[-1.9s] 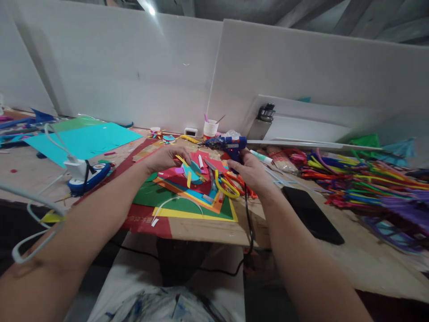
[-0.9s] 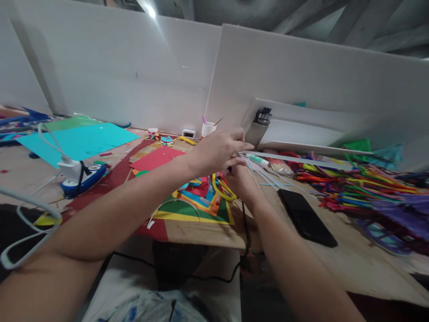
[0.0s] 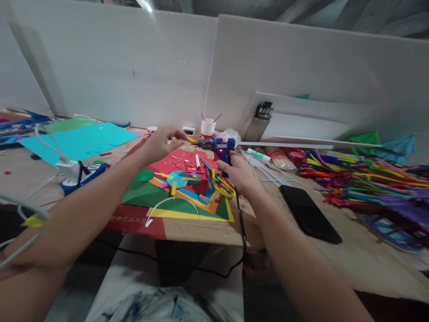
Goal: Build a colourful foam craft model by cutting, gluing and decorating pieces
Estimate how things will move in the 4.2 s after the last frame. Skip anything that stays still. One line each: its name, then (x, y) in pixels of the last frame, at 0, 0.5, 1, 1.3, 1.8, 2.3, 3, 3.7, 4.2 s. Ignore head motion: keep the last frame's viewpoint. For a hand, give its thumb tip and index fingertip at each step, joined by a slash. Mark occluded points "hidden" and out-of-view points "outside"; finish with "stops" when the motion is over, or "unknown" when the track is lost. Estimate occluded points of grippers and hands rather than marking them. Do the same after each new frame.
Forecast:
blue hot glue gun: (221, 147) (211, 154) (204, 159) (210, 153) (211, 154) (214, 154) (215, 155) (223, 144) (227, 144)
turquoise foam disc model with coloured strips: (177, 180) (177, 180) (177, 179) (180, 178) (188, 181) (188, 182) (191, 172) (186, 167) (181, 166)
left hand: (185, 140)/(186, 139) (175, 177)/(176, 168) (167, 188)/(179, 169) (171, 186)/(176, 170) (175, 181)/(183, 173) (177, 176)/(187, 172) (185, 170)/(191, 168) (182, 165)/(185, 162) (177, 162)/(180, 161)
right hand: (217, 161)/(217, 160) (207, 166)/(206, 163) (199, 170)/(199, 168) (204, 164)/(204, 161) (207, 165)/(206, 161) (208, 165)/(210, 157) (210, 166)/(211, 163) (214, 159)/(215, 155) (223, 160)/(224, 158)

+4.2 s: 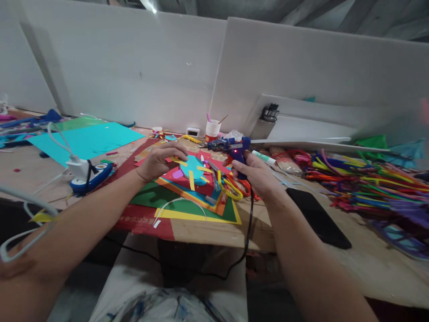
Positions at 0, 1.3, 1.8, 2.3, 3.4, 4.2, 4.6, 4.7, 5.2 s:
blue hot glue gun: (235, 146) (231, 153) (230, 153) hidden (232, 154) (258, 152) (257, 159) (257, 161) (255, 173)
turquoise foam disc model with coloured strips: (192, 167) (191, 169) (191, 169) (192, 170) (193, 170) (195, 158) (192, 150) (191, 150) (193, 154)
left hand: (185, 162)/(188, 161) (185, 162)/(187, 163) (186, 164)/(188, 163) (186, 165)/(189, 165) (187, 165)/(189, 164) (187, 158)/(186, 152) (186, 153)/(182, 146) (185, 153)/(181, 146) (187, 157)/(185, 150)

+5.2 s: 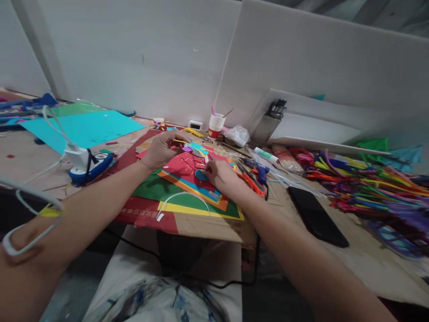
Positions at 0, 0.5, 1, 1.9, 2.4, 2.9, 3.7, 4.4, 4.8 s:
turquoise foam disc model with coloured strips: (197, 148) (198, 152) (195, 154) (198, 172) (198, 173) (198, 174) (206, 148) (216, 147) (215, 148)
small yellow foam strip: hidden (203, 166) (210, 158) (209, 164) (209, 165) (209, 165) hidden hidden hidden
left hand: (191, 151)/(189, 143) (191, 151)/(190, 146) (192, 152)/(189, 149) (196, 167)/(197, 165) (196, 167)/(197, 166) (197, 169)/(198, 166) (202, 151)/(196, 154) (215, 149)/(210, 160) (215, 149)/(207, 161)
right hand: (205, 172)/(206, 172) (207, 175)/(207, 174) (214, 164)/(215, 165) (207, 163)/(214, 166) (206, 164)/(212, 168) (206, 164)/(211, 167) (212, 148)/(210, 156) (217, 148)/(219, 153) (216, 150)/(218, 155)

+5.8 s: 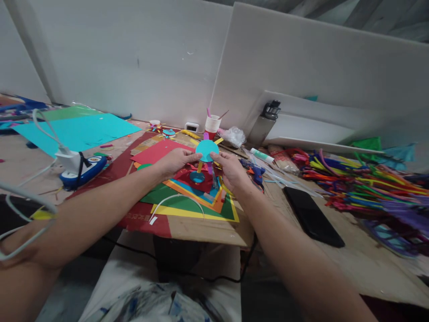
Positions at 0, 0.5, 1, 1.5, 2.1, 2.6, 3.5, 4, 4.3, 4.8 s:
turquoise foam disc model with coloured strips: (207, 150) (208, 149) (205, 151) (200, 153) (181, 143) (179, 144) (185, 147) (189, 149) (191, 149) (193, 150)
white marker with red end: hidden hidden hidden hidden hidden hidden (205, 141) (206, 148) stops
left hand: (205, 155)/(201, 162) (205, 149)/(202, 161) (205, 151)/(203, 157) (202, 150)/(202, 153) (181, 140)/(179, 142) (180, 140)/(180, 142) unknown
right hand: (208, 152)/(209, 156) (209, 151)/(212, 157) (207, 153)/(209, 158) (207, 152)/(206, 155) (208, 158)/(201, 154) (203, 155)/(201, 155) (198, 141)/(199, 138) (197, 146)/(199, 146) stops

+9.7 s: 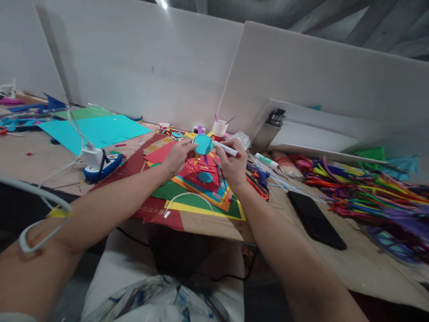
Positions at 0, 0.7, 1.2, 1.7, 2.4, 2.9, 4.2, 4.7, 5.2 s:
turquoise foam disc model with coloured strips: (202, 144) (202, 143) (201, 142) (200, 141) (199, 141) (199, 140) (207, 149) stops
left hand: (202, 144)/(201, 146) (199, 143)/(197, 145) (198, 142)/(196, 145) (198, 141)/(197, 143) (197, 140)/(196, 143) (198, 140)/(197, 143) (207, 146)/(209, 148) (210, 146)/(211, 148) (209, 147)/(213, 150)

